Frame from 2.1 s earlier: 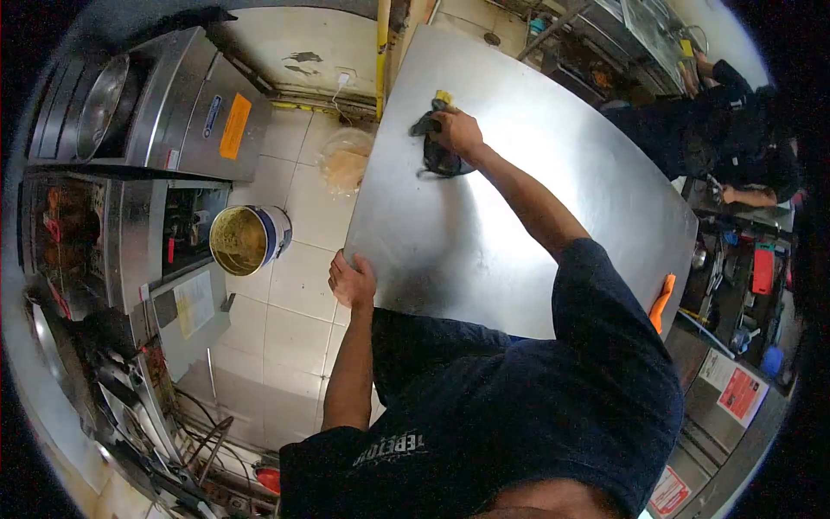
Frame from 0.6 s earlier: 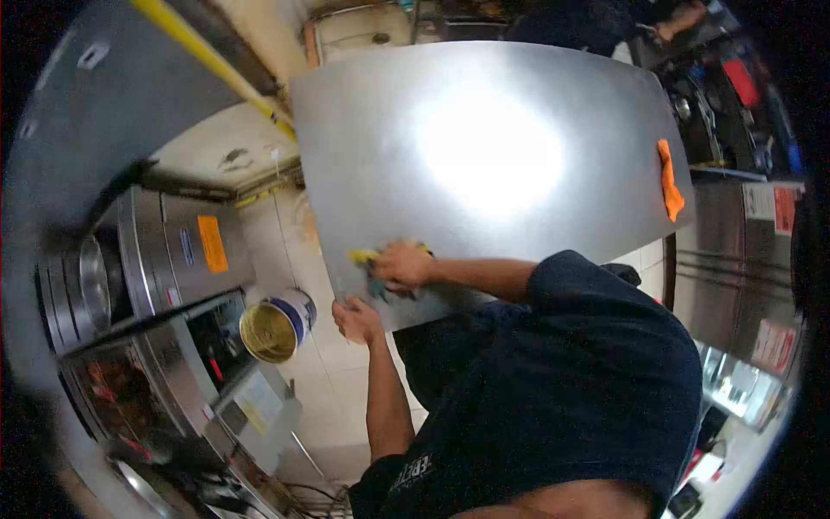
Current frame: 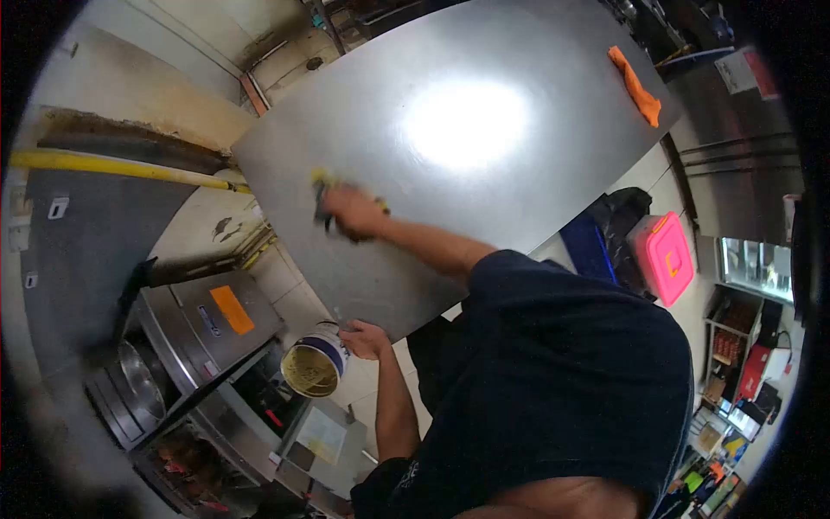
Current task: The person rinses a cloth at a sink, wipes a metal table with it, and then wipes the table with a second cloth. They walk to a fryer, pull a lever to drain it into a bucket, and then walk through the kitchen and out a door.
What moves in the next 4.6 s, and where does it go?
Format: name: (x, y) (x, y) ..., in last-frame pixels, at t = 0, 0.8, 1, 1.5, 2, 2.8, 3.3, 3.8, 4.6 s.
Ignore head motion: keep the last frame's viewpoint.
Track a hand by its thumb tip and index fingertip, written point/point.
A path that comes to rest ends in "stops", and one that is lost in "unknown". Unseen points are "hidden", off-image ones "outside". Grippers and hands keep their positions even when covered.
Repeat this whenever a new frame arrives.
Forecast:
dark grey and yellow rag: (340, 208) (386, 340) (384, 354) (343, 364) (335, 357) (353, 379) (308, 410) (404, 356) (378, 261)
left hand: (348, 322)/(341, 331) (364, 325)/(374, 316) (361, 334)/(381, 324) (317, 338)/(338, 328) (297, 344)/(313, 337) (305, 376)/(318, 377) (247, 406)/(263, 413) (355, 397)/(361, 385) (312, 385)/(313, 378)
right hand: (346, 212)/(335, 206) (379, 326)/(386, 317) (368, 350)/(378, 332) (345, 387)/(344, 364) (342, 408)/(340, 375) (361, 400)/(360, 380) (426, 410)/(402, 416) (412, 350)/(408, 337) (371, 292)/(368, 283)

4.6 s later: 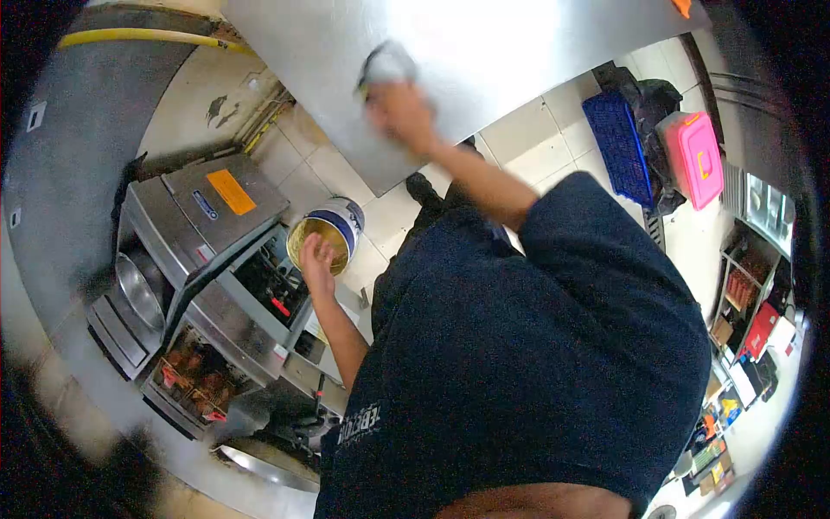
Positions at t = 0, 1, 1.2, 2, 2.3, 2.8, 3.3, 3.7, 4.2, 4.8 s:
dark grey and yellow rag: (389, 75) (556, 60) (604, 31) (325, 9) outside outside outside outside (395, 101) outside
left hand: (312, 238)/(315, 232) (322, 111)/(309, 122) (323, 110)/(306, 121) (326, 112)/(310, 122) (327, 113)/(310, 123) (327, 113)/(309, 122) (327, 110)/(311, 120) (321, 118)/(303, 127) (304, 134)/(291, 140) (330, 104)/(314, 107)
right hand: (382, 110)/(378, 102) (565, 59)/(568, 63) (592, 24)/(599, 25) (334, 6)/(331, 7) outside outside outside outside (386, 102)/(379, 105) outside

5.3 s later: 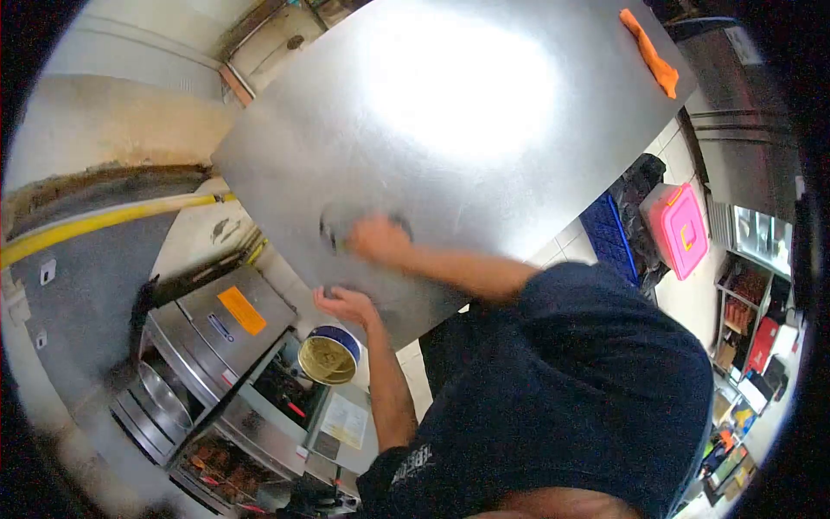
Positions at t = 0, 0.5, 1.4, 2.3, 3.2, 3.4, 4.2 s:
dark grey and yellow rag: (361, 231) (492, 86) (343, 275) (595, 299) (665, 223) (682, 220) (675, 52)
left hand: (332, 288)/(319, 290) (299, 361)/(294, 362) (319, 373)/(305, 378) (613, 282)/(601, 275) (536, 74)/(536, 72) (472, 26)/(452, 24) (668, 64)/(658, 40)
right hand: (365, 242)/(370, 240) (476, 84)/(481, 84) (332, 276)/(330, 268) (609, 293)/(604, 282) (671, 216)/(666, 211) (690, 217)/(688, 212) (676, 44)/(681, 48)

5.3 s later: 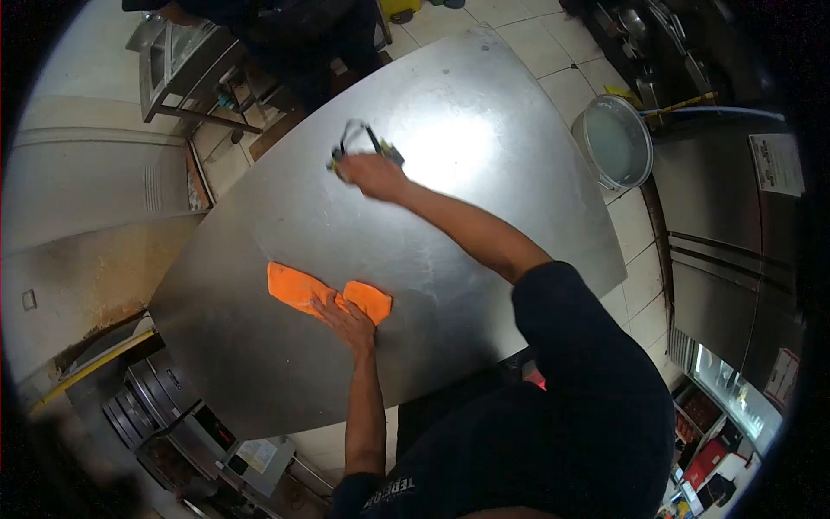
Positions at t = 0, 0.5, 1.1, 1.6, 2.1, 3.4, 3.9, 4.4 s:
dark grey and yellow rag: (364, 156) (521, 170) (539, 349) (326, 419) (249, 440) (304, 471) (319, 458) (303, 454)
orange cloth: (328, 295) (372, 342) (304, 358) (324, 406) (415, 333) (241, 411) (371, 382) (263, 209)
left hand: (346, 299)/(333, 293) (386, 357)/(370, 344) (328, 361)/(315, 348) (306, 410)/(316, 395) (240, 443)/(245, 436) (298, 469)/(299, 465) (309, 453)/(312, 451) (297, 450)/(302, 448)
right hand: (361, 173)/(351, 169) (508, 174)/(520, 156) (548, 346)/(575, 334) (339, 430)/(336, 411) (405, 339)/(402, 320) (254, 419)/(247, 414) (355, 379)/(359, 372) (264, 234)/(262, 222)

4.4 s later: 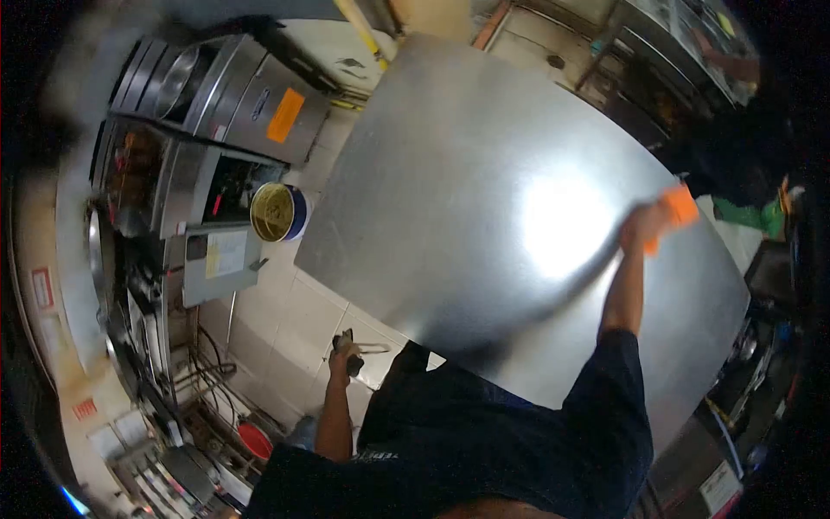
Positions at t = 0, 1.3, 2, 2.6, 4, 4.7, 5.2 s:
dark grey and yellow rag: (348, 353) (339, 389) (327, 410) (323, 360) hidden (298, 296) (368, 475)
orange cloth: (664, 217) (376, 119) (403, 102) (619, 369) (658, 423) (462, 387) (381, 479)
left hand: (348, 343)/(350, 344) (334, 389)/(331, 386) (324, 410)/(318, 405) (322, 360)/(323, 355) (344, 282)/(348, 283) (298, 304)/(294, 291) (393, 384)/(461, 380)
right hand: (641, 218)/(650, 215) (373, 137)/(375, 130) (382, 122)/(381, 112) (606, 360)/(611, 355) (652, 412)/(649, 414) (480, 350)/(481, 341) (433, 407)/(469, 382)

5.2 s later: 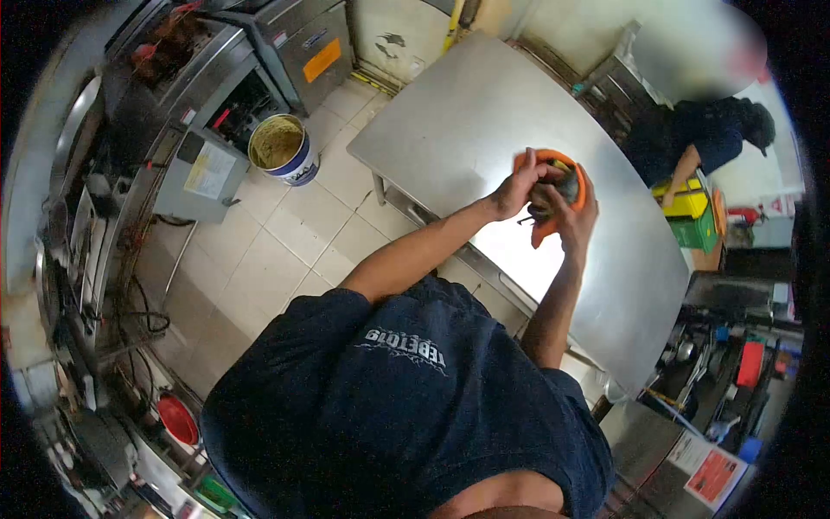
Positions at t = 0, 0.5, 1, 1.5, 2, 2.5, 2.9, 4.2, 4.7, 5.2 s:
dark grey and yellow rag: (550, 192) (506, 206) (585, 260) (587, 286) (581, 283) stops
orange cloth: (560, 195) (528, 194) (589, 298) (583, 312) (588, 306) stops
left hand: (533, 152)/(560, 172) (389, 243)/(392, 243) (410, 231)/(410, 232) (420, 236)/(419, 238) (390, 257)/(389, 261) (301, 259)/(303, 260) (263, 288)/(268, 290) (230, 191)/(234, 196) (207, 182)/(208, 184) (247, 161)/(246, 165)
right hand: (548, 187)/(571, 165) (503, 221)/(524, 202) (605, 280)/(603, 257) (594, 298)/(600, 298) (524, 184)/(524, 175) (274, 207)/(274, 207) (227, 187)/(233, 188) (304, 154)/(308, 153) (298, 182)/(298, 190) (272, 166)/(269, 168)

